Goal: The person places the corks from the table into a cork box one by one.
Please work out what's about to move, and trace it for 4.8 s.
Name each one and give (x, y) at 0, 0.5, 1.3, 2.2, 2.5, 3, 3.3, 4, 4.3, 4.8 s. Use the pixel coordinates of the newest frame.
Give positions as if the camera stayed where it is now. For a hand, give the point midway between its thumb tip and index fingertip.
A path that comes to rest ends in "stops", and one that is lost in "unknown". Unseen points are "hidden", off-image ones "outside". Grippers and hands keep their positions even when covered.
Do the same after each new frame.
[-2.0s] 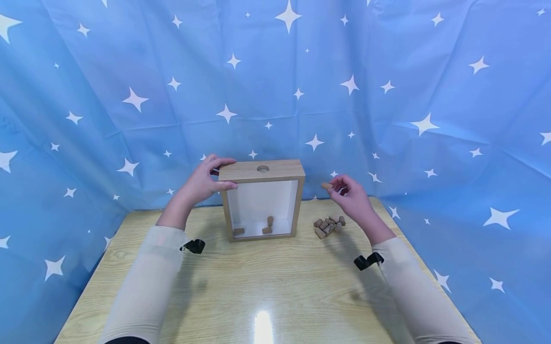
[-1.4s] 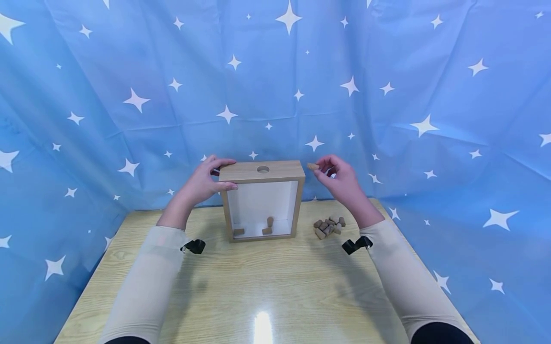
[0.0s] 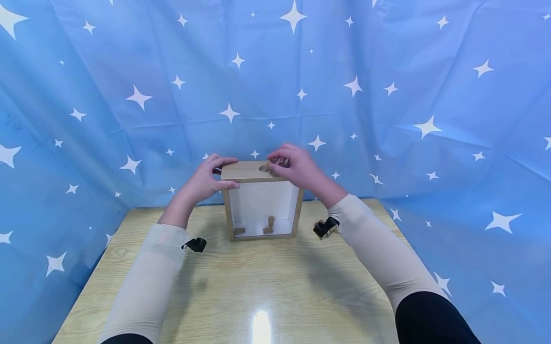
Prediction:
brown cork: (267, 166) (264, 169) (253, 225) stops
right hand: (274, 163) (272, 165) (296, 166) (335, 193) (344, 202) (350, 215) (346, 223) (345, 227) (345, 227) (345, 233)

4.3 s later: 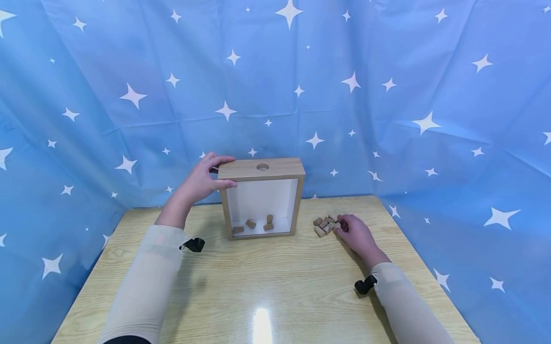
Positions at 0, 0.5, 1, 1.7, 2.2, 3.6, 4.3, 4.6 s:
pale beige cork: (337, 226) (337, 228) (336, 224) (328, 212) (322, 198) (319, 174) (313, 164) (310, 161)
right hand: (343, 225) (344, 231) (342, 225) (333, 211) (327, 198) (323, 175) (317, 164) (314, 160)

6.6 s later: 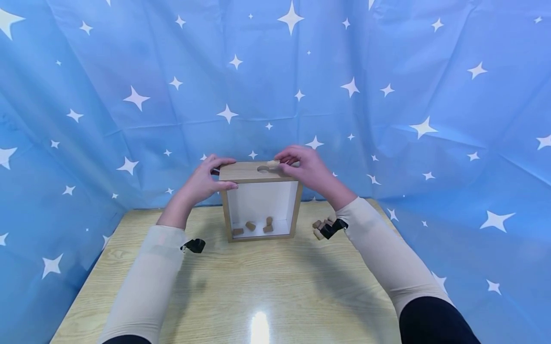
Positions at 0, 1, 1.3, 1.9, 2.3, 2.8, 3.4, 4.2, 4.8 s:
right hand: (284, 163) (274, 163) (272, 164) (269, 165) (272, 166) (299, 163) (338, 185) (348, 209) (346, 219)

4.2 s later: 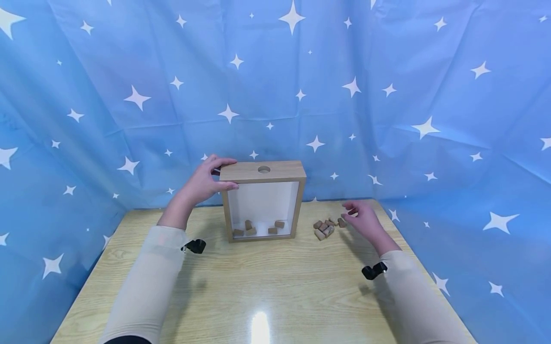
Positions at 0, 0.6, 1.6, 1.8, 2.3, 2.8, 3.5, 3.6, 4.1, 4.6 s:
brown cork: (341, 223) (341, 223) (341, 221) (341, 221) (344, 218) (342, 210) (339, 203) (338, 202) (336, 197) (332, 191)
right hand: (349, 210) (347, 219) (346, 220) (346, 221) (349, 217) (347, 209) (343, 202) (342, 201) (339, 197) (336, 191)

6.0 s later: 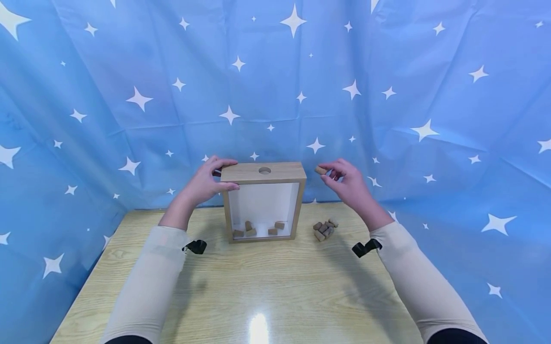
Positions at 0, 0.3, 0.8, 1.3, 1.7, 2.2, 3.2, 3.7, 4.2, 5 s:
brown cork: (321, 170) (314, 166) (298, 162) (284, 162) (274, 163) (266, 167) (263, 170) hidden hidden hidden
right hand: (327, 172) (320, 168) (307, 165) (292, 164) (282, 164) (276, 165) (269, 168) (274, 168) (309, 169) (331, 212)

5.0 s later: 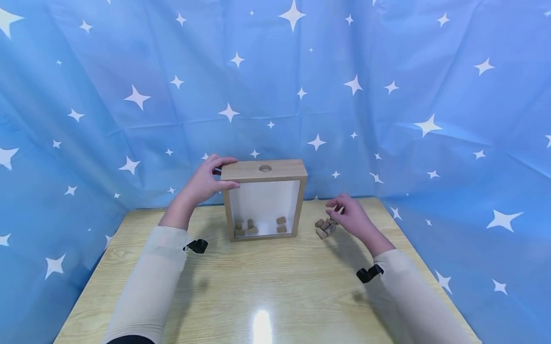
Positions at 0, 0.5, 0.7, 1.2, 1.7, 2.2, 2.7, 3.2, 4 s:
light tan cork: (331, 229) (331, 229) (331, 229) (330, 230) (331, 233) (335, 234) (334, 224) (329, 220) (327, 202)
right hand: (333, 210) (337, 226) (336, 229) (335, 231) (336, 234) (340, 234) (337, 224) (333, 220) (332, 202)

